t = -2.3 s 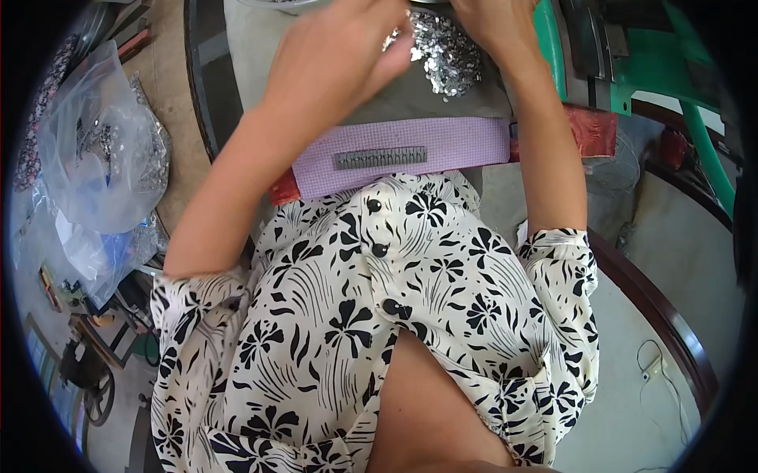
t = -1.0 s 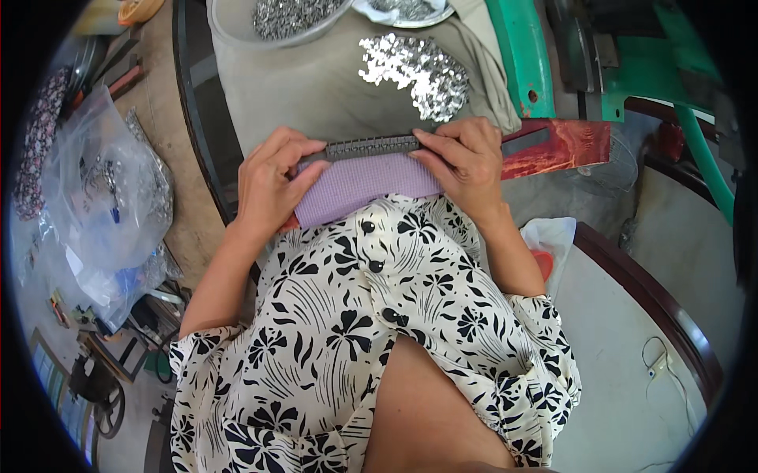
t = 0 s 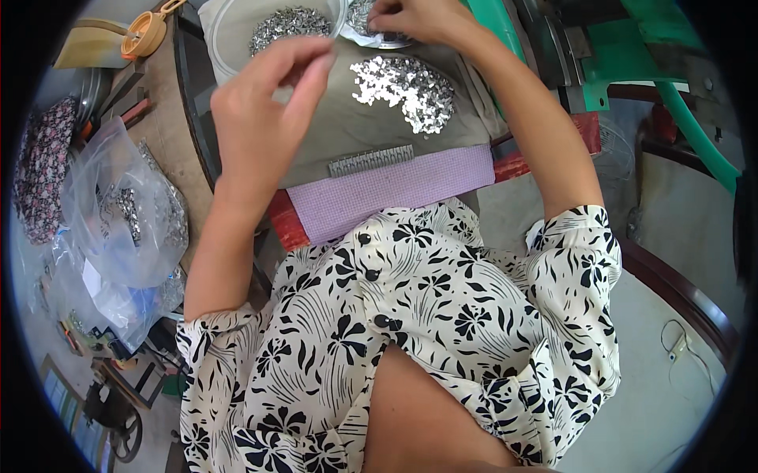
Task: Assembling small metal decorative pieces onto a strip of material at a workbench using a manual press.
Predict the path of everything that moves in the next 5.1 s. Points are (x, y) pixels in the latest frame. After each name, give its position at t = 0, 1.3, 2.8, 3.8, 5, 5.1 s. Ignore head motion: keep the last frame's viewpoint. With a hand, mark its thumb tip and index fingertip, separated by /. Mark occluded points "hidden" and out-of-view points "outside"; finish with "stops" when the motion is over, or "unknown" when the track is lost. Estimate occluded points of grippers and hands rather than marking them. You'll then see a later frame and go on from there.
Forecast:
slotted metal jig strip: (371, 161) (371, 161) (362, 158) (356, 157) stops
left hand: (323, 61)/(324, 42) outside (323, 178)/(311, 162) unknown
right hand: (374, 25)/(377, 20) outside (386, 141)/(392, 136) (383, 143)/(388, 139) (393, 136)/(400, 127) (394, 136)/(401, 126)

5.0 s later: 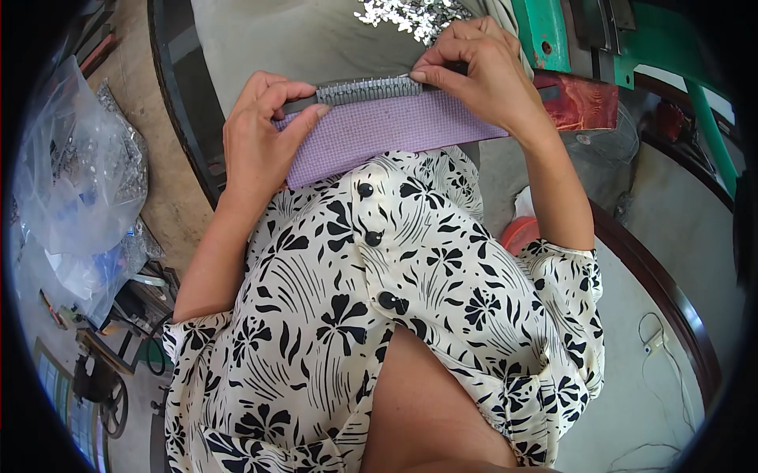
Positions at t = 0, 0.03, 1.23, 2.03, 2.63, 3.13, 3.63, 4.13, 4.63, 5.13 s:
flat dark metal cover strip: (547, 93) (547, 93) (547, 93) (547, 93) (547, 93) (547, 93) (547, 93) (529, 100) (551, 117) (374, 79)
left hand: (317, 110)/(305, 91) (317, 110)/(305, 91) (317, 114)/(305, 96) (315, 117)/(303, 94) (317, 112)/(305, 92) (318, 112)/(306, 92) (318, 110)/(306, 91) (325, 104)/(312, 85) (299, 96)/(293, 91) (308, 78)/(293, 91)
right hand: (417, 74)/(427, 65) (418, 74)/(428, 65) (416, 82)/(426, 74) outside (409, 85)/(412, 71) (409, 83)/(411, 72) (439, 76)/(436, 63) (535, 98)/(546, 80) (540, 127)/(552, 114) (397, 84)/(397, 60)

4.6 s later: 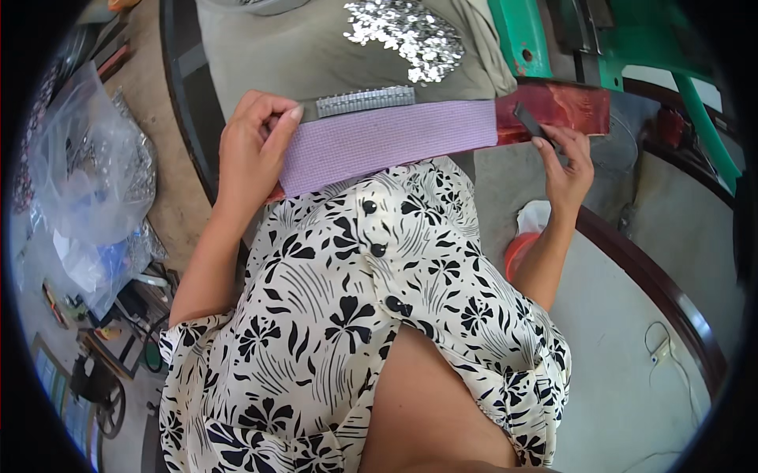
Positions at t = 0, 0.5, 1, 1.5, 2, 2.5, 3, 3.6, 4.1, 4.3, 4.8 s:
slotted metal jig strip: (365, 101) (362, 107) (359, 103) (365, 121) (370, 115) (578, 42) (582, 58) (581, 74) (569, 19) stops
flat dark metal cover strip: (538, 129) (360, 96) (355, 103) (363, 117) (368, 120) (586, 46) (587, 61) (588, 79) (579, 25) (574, 25) (573, 24)
left hand: (296, 114)/(291, 109) (304, 97)/(291, 109) (315, 110)/(300, 117) (322, 131)/(313, 112) (321, 132)/(318, 111) outside (560, 16)/(571, 11) (574, 30)/(575, 29) (546, 6)/outside (553, 19)/outside (555, 45)/outside
right hand: (530, 140)/(540, 126) (386, 102)/(385, 79) (390, 110)/(391, 87) (409, 118)/(411, 96) (410, 121)/(412, 100) (592, 85)/(608, 78) (590, 98)/(604, 95) (586, 115)/(599, 112) (572, 58)/(587, 59) (567, 61)/(583, 62) (559, 61)/(578, 62)

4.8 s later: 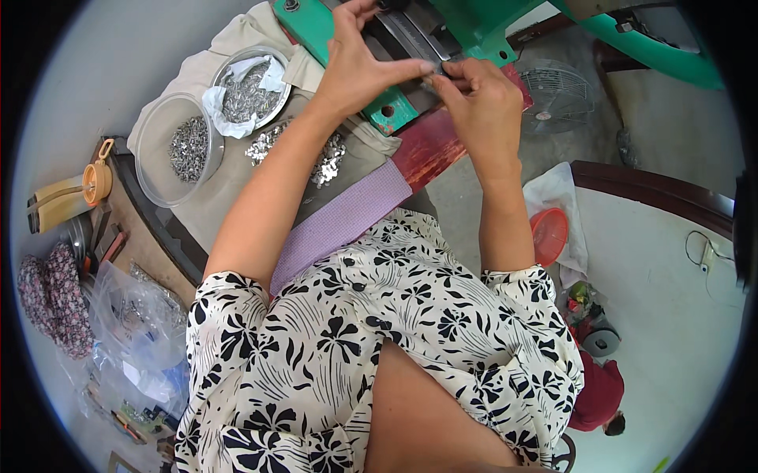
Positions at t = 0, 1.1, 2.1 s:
green press handwheel: (646, 47) (646, 47) (678, 73)
left hand: (423, 67)/(367, 4) (437, 77)/outside (415, 85)/(372, 19)
right hand: (433, 80)/(449, 69) (439, 25)/(433, 16) (711, 102)/(709, 101)

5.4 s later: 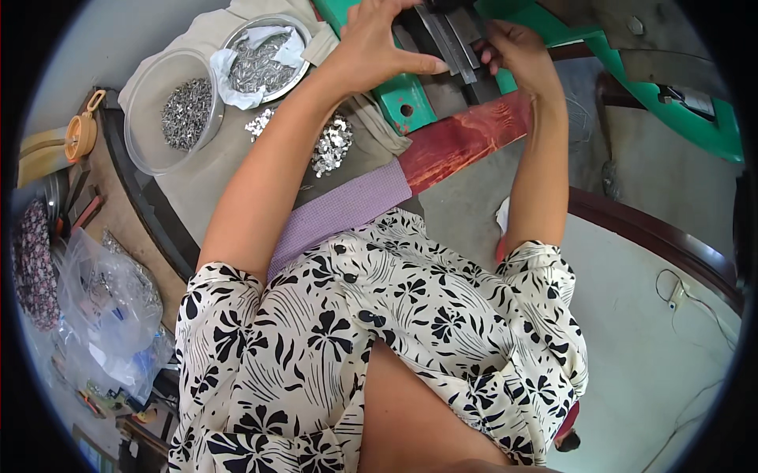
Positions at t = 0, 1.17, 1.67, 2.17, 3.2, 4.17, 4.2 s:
slotted metal jig strip: (449, 45) (344, 39) (210, 66) (169, 143) (245, 188) (290, 172) (290, 172)
flat dark metal cover strip: (452, 52) (347, 42) (358, 74) (368, 106) (419, 164) stops
left hand: (434, 71)/outside (278, 51)/(292, 39) (198, 20)/outside (161, 103)/(178, 72) (246, 201)/(236, 181) (326, 246)/(319, 233) (325, 245)/(319, 233)
right hand: (478, 23)/(469, 33) (380, 54)/(372, 37) outside (380, 39)/(377, 19) (341, 192)/(333, 182) (353, 223)/(342, 218) (354, 226)/(343, 221)

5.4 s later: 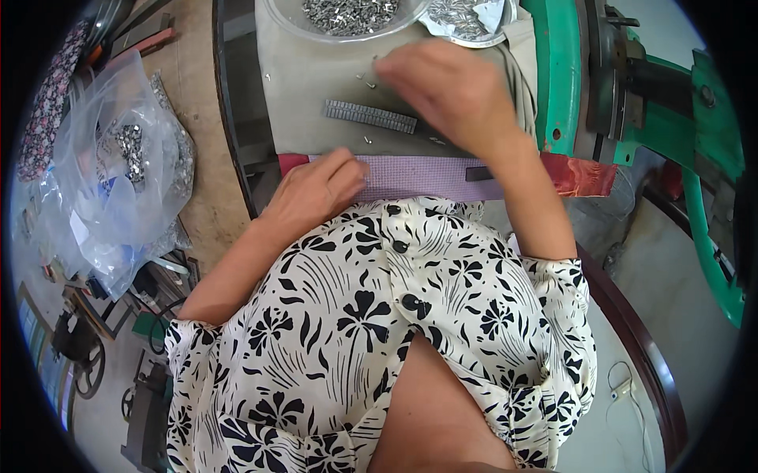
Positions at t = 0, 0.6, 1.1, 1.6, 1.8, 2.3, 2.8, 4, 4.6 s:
slotted metal jig strip: (370, 116) (370, 116) (370, 116) (370, 116) (370, 116) (370, 116) (370, 116) (372, 114) (404, 165)
left hand: (356, 188)/(361, 170) (360, 144)/(360, 134) (346, 106)/(345, 94) (243, 78)/(249, 53) (254, 99)/(265, 71) (264, 72)/(263, 65) (258, 10)/outside (345, 126)/(354, 102) (380, 150)/(386, 133)
right hand: (393, 77)/(387, 63) (397, 89)/(389, 81) (392, 14)/(385, 1) (392, 152)/(377, 143) (381, 191)/(359, 183) (370, 127)/(362, 119) (334, 145)/(323, 138) (436, 22)/(442, 8) (427, 112)/(420, 100)

